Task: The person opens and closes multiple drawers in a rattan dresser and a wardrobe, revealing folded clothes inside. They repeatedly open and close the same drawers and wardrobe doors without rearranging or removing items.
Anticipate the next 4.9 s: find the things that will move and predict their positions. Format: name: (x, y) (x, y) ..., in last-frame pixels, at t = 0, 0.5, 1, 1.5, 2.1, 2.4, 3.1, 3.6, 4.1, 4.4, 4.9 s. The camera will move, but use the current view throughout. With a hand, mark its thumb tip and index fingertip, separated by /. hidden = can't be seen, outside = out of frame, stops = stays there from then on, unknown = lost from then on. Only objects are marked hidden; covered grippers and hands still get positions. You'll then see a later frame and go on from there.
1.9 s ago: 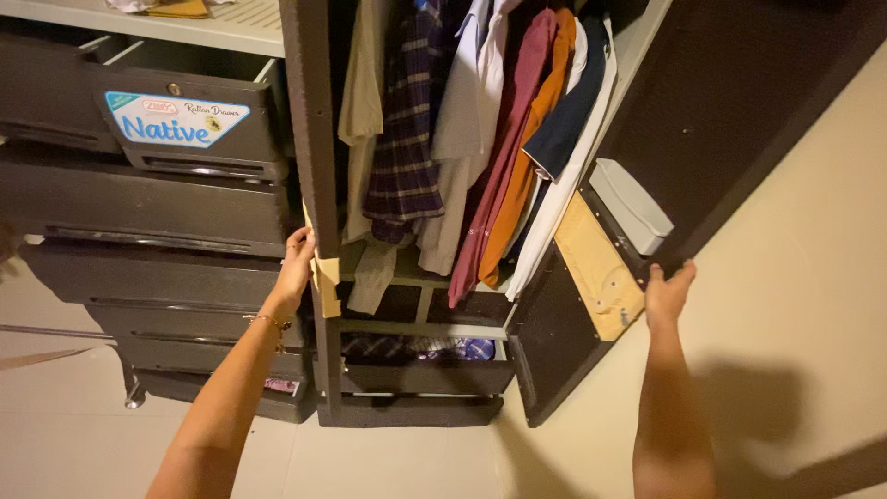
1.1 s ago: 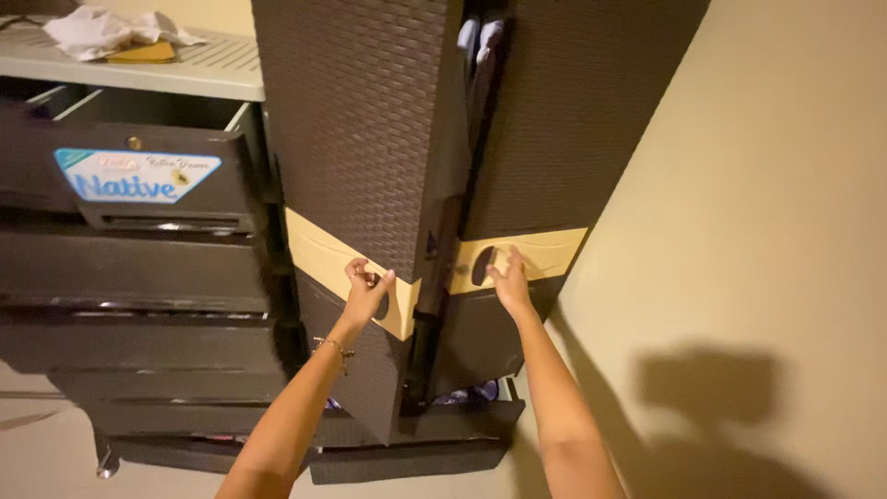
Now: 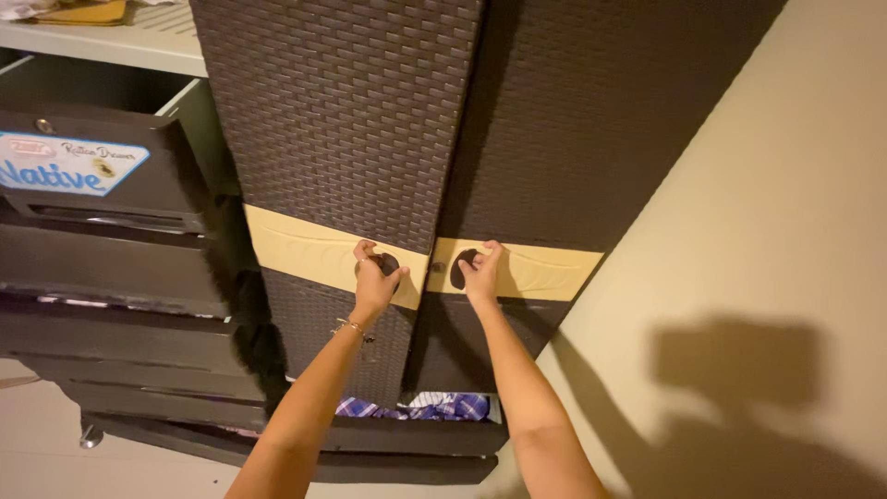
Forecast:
brown wardrobe door with yellow band: (346, 187) (322, 185) (330, 204) (350, 247) stops
brown wardrobe door with yellow band and lock: (561, 187) (558, 194) (552, 210) (542, 242) stops
wide woven drawer with plaid clothes: (409, 432) (409, 432) (409, 432) (409, 432) (409, 432) (420, 424) (423, 449) (429, 440) (428, 443) (428, 409) (426, 386)
left hand: (406, 270)/(370, 244) (411, 255)/(373, 236) (407, 259)/(371, 235) (381, 333)/(337, 303) (380, 400)/(341, 377) (388, 408)/(352, 386) (393, 420)/(351, 410) (388, 388)/(368, 392) (386, 413)/(339, 405) (387, 384)/(340, 373) (388, 366)/(343, 358)
right hand: (461, 261)/(484, 243) (455, 265)/(481, 249) (448, 268)/(473, 249) (458, 341)/(483, 315) (461, 401)/(483, 380) (467, 407)/(494, 390) (463, 417)/(501, 405) (466, 420)/(503, 405) (466, 415)/(513, 405) (464, 388)/(509, 379) (465, 367)/(508, 358)

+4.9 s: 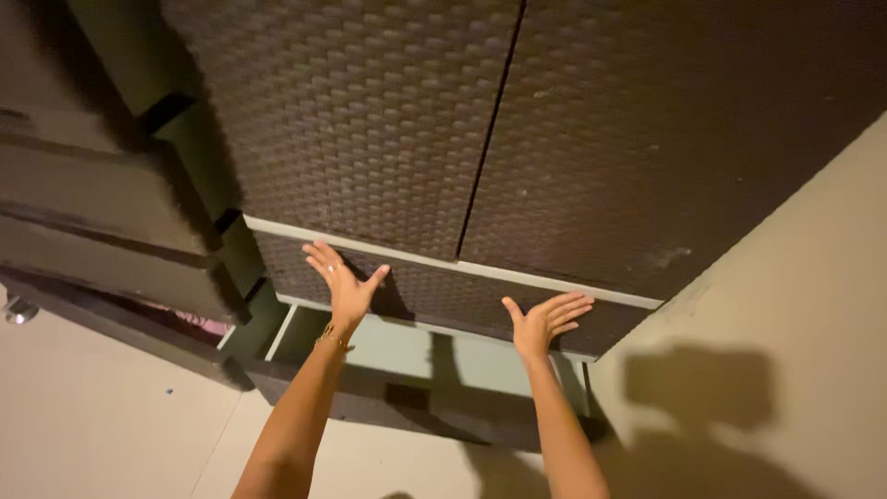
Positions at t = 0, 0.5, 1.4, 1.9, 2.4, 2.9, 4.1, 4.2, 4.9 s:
wide woven drawer with plaid clothes: (443, 295) (334, 305) stops
empty wide woven drawer: (427, 395) (427, 395) (440, 354) (447, 363) (341, 347) stops
left hand: (387, 270)/(319, 242) (367, 332)/(313, 295) (330, 311)/(306, 316) (332, 302)/(322, 312) (306, 304)/(302, 308) (151, 241)/(182, 259) outside outside outside
right hand: (505, 298)/(578, 295) (525, 370)/(580, 348) (549, 360)/(569, 372) (550, 358)/(569, 370) (512, 353)/(522, 358) (375, 262)/(380, 257) outside outside outside

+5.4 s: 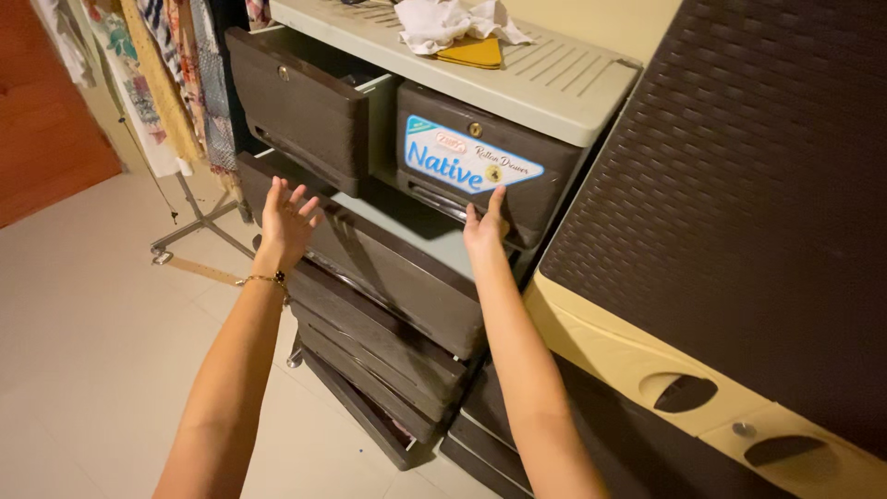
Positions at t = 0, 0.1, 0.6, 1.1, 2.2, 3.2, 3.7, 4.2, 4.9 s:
small drawer with Native sticker: (482, 164) (484, 163) (492, 170) (485, 159) (464, 163) stops
small plain brown drawer with lock: (298, 108) (298, 108) (298, 108) (296, 117) (333, 108) (341, 102) stops
empty wide brown drawer: (371, 263) (371, 263) (371, 263) (371, 263) (371, 263) (343, 248) (366, 253) (397, 230) (405, 228)
left hand: (274, 180)/(287, 179) (277, 182)/(289, 181) (275, 169)/(285, 167) (308, 146)/(271, 138) (353, 136)/(321, 131) (318, 240)/(294, 218) (358, 248)/(338, 265) (392, 226)/(371, 244) (385, 239)/(369, 248)
right hand: (506, 187)/(497, 196) (506, 185)/(499, 200) (510, 198)/(506, 213) (512, 203)/(522, 238) (516, 214)/(526, 232) (448, 323)/(475, 294) (481, 328)/(520, 320) (493, 299)/(500, 269) (467, 315)/(487, 283)

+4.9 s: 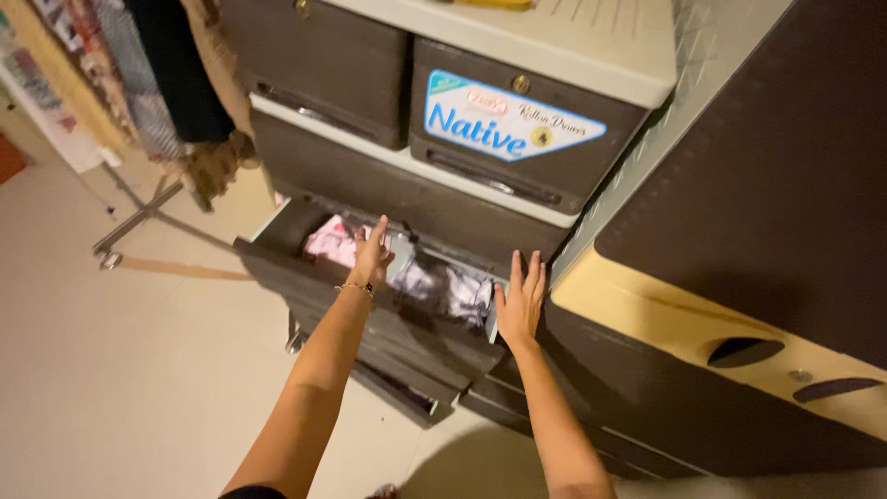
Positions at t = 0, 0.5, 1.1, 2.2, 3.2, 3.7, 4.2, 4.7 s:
wide brown drawer with pale folded clothes: (371, 305) (375, 318) (371, 313) (413, 265) (498, 306) stops
wide brown drawer with black and grey clothes: (391, 353) (391, 353) (391, 353) (391, 353) (389, 327) (405, 323) (414, 328) (432, 305)
left hand: (387, 217)/(364, 226) (335, 279)/(316, 287) (348, 300)/(328, 310) (366, 242)/(378, 258) (365, 336)/(340, 337) (413, 318)/(372, 303) (422, 314)/(378, 300) (443, 294)/(396, 281)
right hand: (498, 287)/(517, 252) (479, 347)/(486, 310) (473, 356)/(476, 331) (505, 308)/(498, 290) (450, 368)/(449, 345) (468, 339)/(465, 323) (471, 335)/(475, 322) (490, 311)/(497, 296)

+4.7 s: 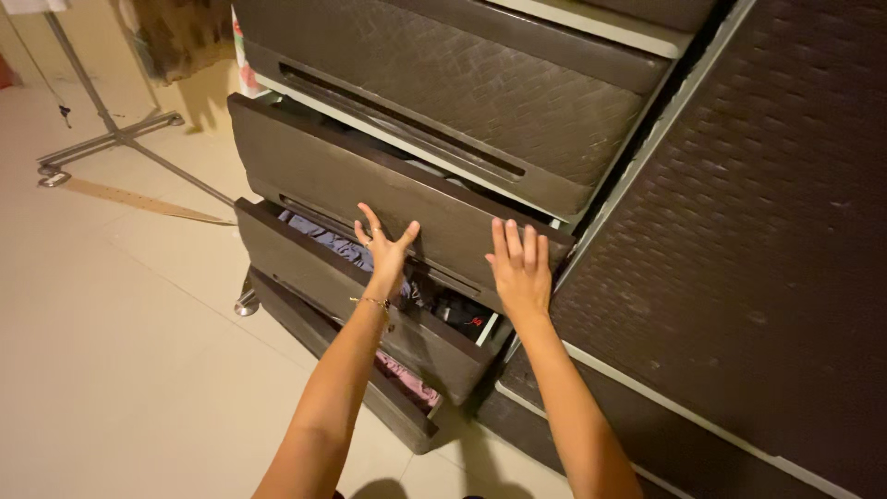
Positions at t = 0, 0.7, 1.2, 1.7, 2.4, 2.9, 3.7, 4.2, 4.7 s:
wide brown drawer with black and grey clothes: (395, 201) (403, 192) (415, 190) (415, 190) (415, 190) (415, 190) (395, 183) (382, 182) (372, 169)
wide brown drawer with blue and patterned clothes: (358, 298) (358, 298) (367, 299) (368, 293) (397, 275) (396, 273) (389, 282) (389, 282) (393, 265)
left hand: (420, 225)/(358, 201) (427, 218)/(370, 196) (377, 271)/(342, 258) (349, 268)/(341, 275) (380, 257)/(370, 263) (395, 247)/(367, 249) (341, 164)/(289, 151) (351, 172)/(293, 151) (357, 243)/(317, 222)
right hand: (485, 253)/(498, 221) (488, 247)/(507, 206) (446, 291)/(468, 250) (435, 336)/(424, 302) (465, 315)/(446, 289) (473, 302)/(443, 267) (448, 237)/(449, 242) (452, 235)/(450, 255) (415, 306)/(406, 311)

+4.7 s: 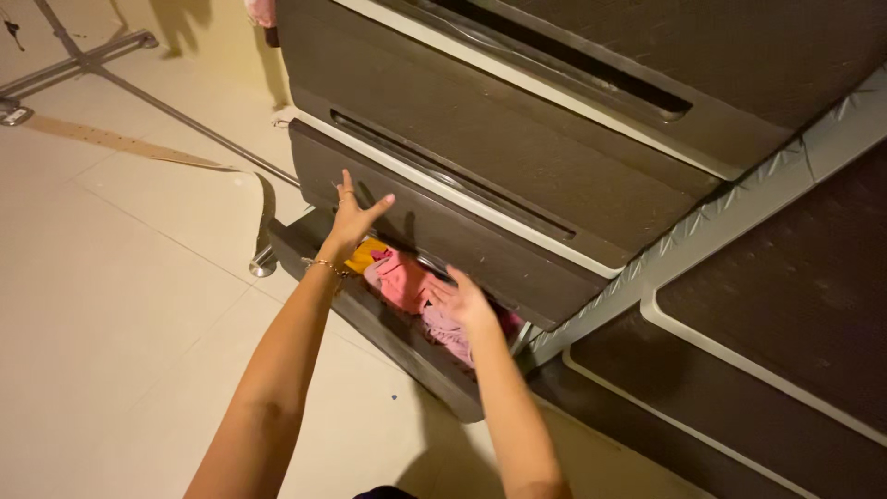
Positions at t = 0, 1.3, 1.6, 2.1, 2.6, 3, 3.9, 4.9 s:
wide brown drawer with pink and orange clothes: (388, 316) (388, 316) (388, 316) (388, 316) (372, 322) (381, 323) (403, 294) (400, 299)
left hand: (391, 200)/(340, 171) (402, 195)/(342, 176) (403, 189)/(338, 171) (344, 273)/(304, 257) (346, 297)/(313, 294) (333, 286)/(304, 291) (345, 256)/(340, 261) (375, 268)/(338, 259)
right hand: (451, 267)/(439, 270) (471, 268)/(463, 273) (466, 266)/(463, 279) (441, 315)/(447, 305) (438, 395)/(439, 353) (459, 393)/(456, 354) (494, 348)/(481, 306) (437, 338)/(428, 338)

